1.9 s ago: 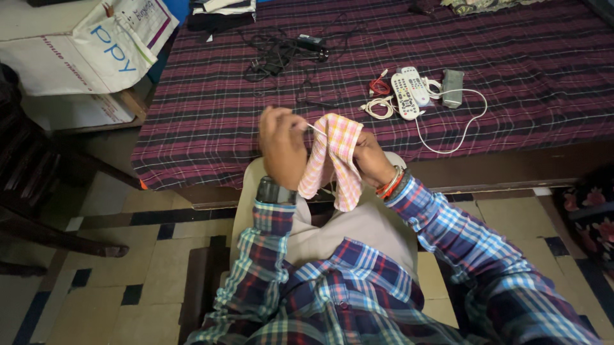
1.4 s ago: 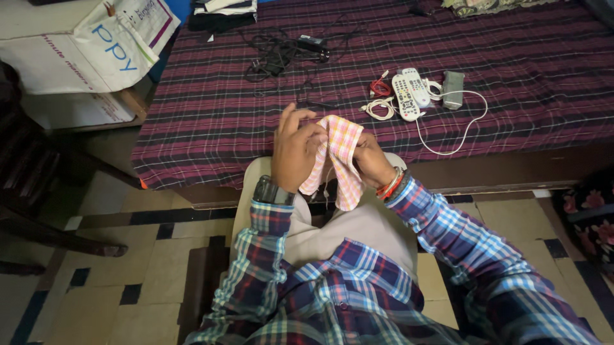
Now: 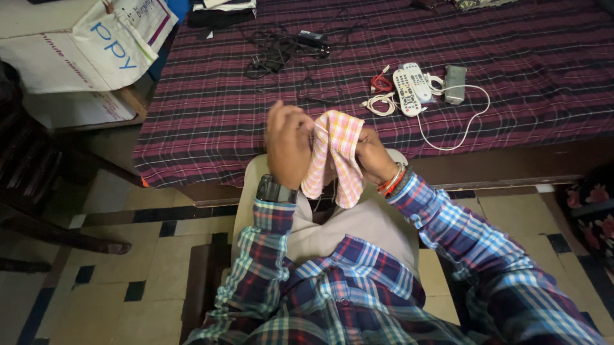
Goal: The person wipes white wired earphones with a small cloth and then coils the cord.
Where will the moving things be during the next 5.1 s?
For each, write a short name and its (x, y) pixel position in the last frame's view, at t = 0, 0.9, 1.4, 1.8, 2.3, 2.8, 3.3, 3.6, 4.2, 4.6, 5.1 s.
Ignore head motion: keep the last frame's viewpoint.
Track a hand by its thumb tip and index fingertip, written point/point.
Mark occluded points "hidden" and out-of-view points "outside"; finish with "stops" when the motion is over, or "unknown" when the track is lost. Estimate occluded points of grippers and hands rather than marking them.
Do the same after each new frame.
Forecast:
white wired earphones: (318, 201) (323, 196) (315, 131) (312, 128) (312, 129) (318, 135) (307, 133) (310, 144) (304, 122) (289, 120) (272, 121)
left hand: (310, 122)/(308, 123) (329, 140)/(328, 133) (307, 120)/(303, 120) (296, 115)/(298, 116) (300, 117)/(305, 118) (330, 135)/(329, 128) (301, 118)/(298, 114) (331, 142)/(328, 135) (293, 119)/(289, 111) (272, 114)/(268, 108) (241, 112)/(235, 96)
right hand: (342, 144)/(333, 140) (344, 142)/(332, 135) (341, 143)/(329, 139) (340, 148)/(327, 138) (333, 151)/(323, 128) (340, 147)/(326, 136) stops

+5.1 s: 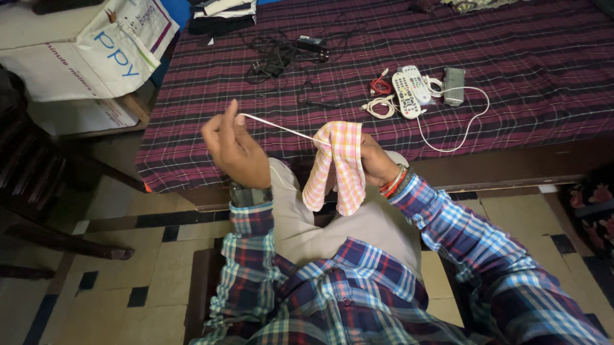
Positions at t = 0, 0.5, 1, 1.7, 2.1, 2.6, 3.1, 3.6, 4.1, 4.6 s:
pink checked cloth: (340, 163) (342, 172) (349, 177) (349, 182) (351, 183) (345, 170) (360, 128) (352, 135) (338, 159) (336, 161)
white wired earphones: (271, 125) (251, 127) (234, 136) (232, 144) (234, 147) (224, 142) (250, 157) (309, 170) (312, 186) (314, 192)
left hand: (240, 115)/(234, 101) (203, 117)/(199, 105) (176, 128)/(170, 117) (162, 132)/(158, 122) (163, 132)/(161, 120) (175, 127)/(172, 119) (236, 120)/(238, 117) (313, 147)/(317, 125) (321, 161)/(327, 123) (327, 166)/(331, 128)
right hand: (342, 144)/(328, 140) (344, 139)/(327, 144) (346, 143)/(327, 144) (341, 150)/(318, 148) (345, 149)/(320, 148) (352, 132)/(334, 135) (372, 117)/(361, 114) (362, 124)/(351, 117) (337, 157)/(330, 142) (338, 151)/(332, 145)

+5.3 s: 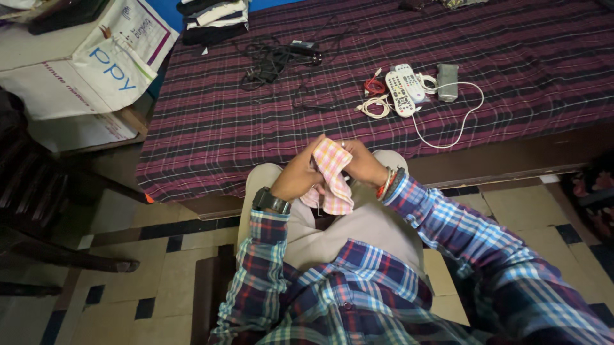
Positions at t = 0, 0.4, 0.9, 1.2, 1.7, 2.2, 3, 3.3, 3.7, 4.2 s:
pink checked cloth: (332, 172) (333, 170) (335, 165) (333, 166) (327, 186) (327, 182) (325, 156) (320, 159) (315, 193) (320, 169)
white wired earphones: (318, 203) (316, 202) (308, 182) (305, 200) (307, 206) (287, 149) (255, 141) (300, 189) (289, 151) (262, 167)
left hand: (323, 178)/(323, 136) (332, 177)/(322, 134) (320, 167)/(313, 139) (308, 156)/(309, 141) (315, 167)/(315, 158) (281, 143)/(284, 138) (225, 130)/(224, 124) (310, 154)/(311, 144) (284, 137)/(283, 133) (252, 136)/(258, 126)
right hand: (328, 156)/(320, 155) (329, 155)/(320, 149) (339, 137)/(329, 137) (342, 140)/(334, 136) (313, 169)/(302, 156) (319, 163)/(316, 161) (338, 134)/(332, 132) (330, 143)/(322, 138) (313, 176)/(308, 170) (334, 134)/(324, 134)

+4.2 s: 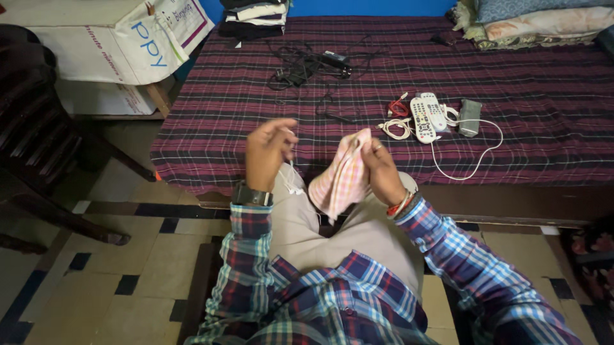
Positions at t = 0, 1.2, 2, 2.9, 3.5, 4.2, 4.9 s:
pink checked cloth: (343, 175) (342, 182) (343, 176) (347, 163) (360, 150) (338, 146) (340, 142)
white wired earphones: (290, 163) (342, 162) (319, 204) (299, 122) (261, 127) (283, 192) (318, 151)
left hand: (286, 131)/(293, 123) (338, 162)/(345, 149) (335, 164)/(333, 143) (281, 117)/(267, 105) (233, 114)/(221, 109) (288, 138)/(282, 131) (325, 149)/(315, 118)
right hand: (364, 144)/(353, 142) (351, 158)/(341, 158) (347, 174)/(348, 150) (362, 156)/(358, 148) (378, 138)/(377, 127) (322, 163)/(323, 148) (326, 161)/(321, 142)

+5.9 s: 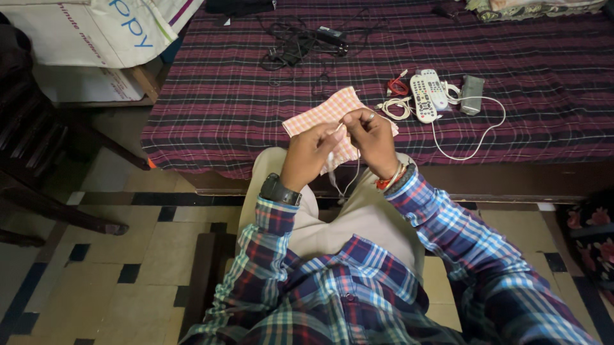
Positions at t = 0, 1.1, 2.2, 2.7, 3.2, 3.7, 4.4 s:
white wired earphones: (336, 144) (326, 135) (319, 145) (317, 121) (321, 117) (327, 119) (336, 137)
left hand: (336, 134)/(339, 131) (322, 125)/(327, 133) (322, 122)/(332, 130) (304, 114)/(317, 117) (321, 125)/(329, 118) (329, 128)/(332, 124) (324, 134)/(341, 111)
right hand: (347, 118)/(343, 124) (345, 122)/(346, 124) (353, 116)/(351, 117) (356, 116)/(353, 116) (351, 115)/(347, 108) (346, 119)/(342, 113) (342, 123)/(340, 116)

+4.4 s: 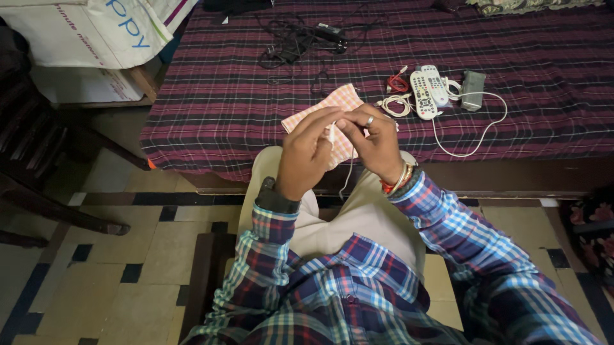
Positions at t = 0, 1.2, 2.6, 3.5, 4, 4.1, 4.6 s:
white wired earphones: (334, 136) (334, 153) (335, 135) (303, 126) (331, 138) (330, 143) (324, 147)
left hand: (322, 134)/(338, 110) (324, 129)/(338, 147) (330, 131)/(336, 129) (285, 109)/(299, 91) (326, 135)/(329, 121) (330, 136)/(337, 140) (315, 136)/(339, 147)
right hand: (340, 122)/(338, 116) (339, 134)/(337, 128) (347, 129)/(348, 129) (331, 139)/(333, 137) (332, 144)/(337, 143) (336, 138)/(340, 138) (346, 123)/(350, 125)

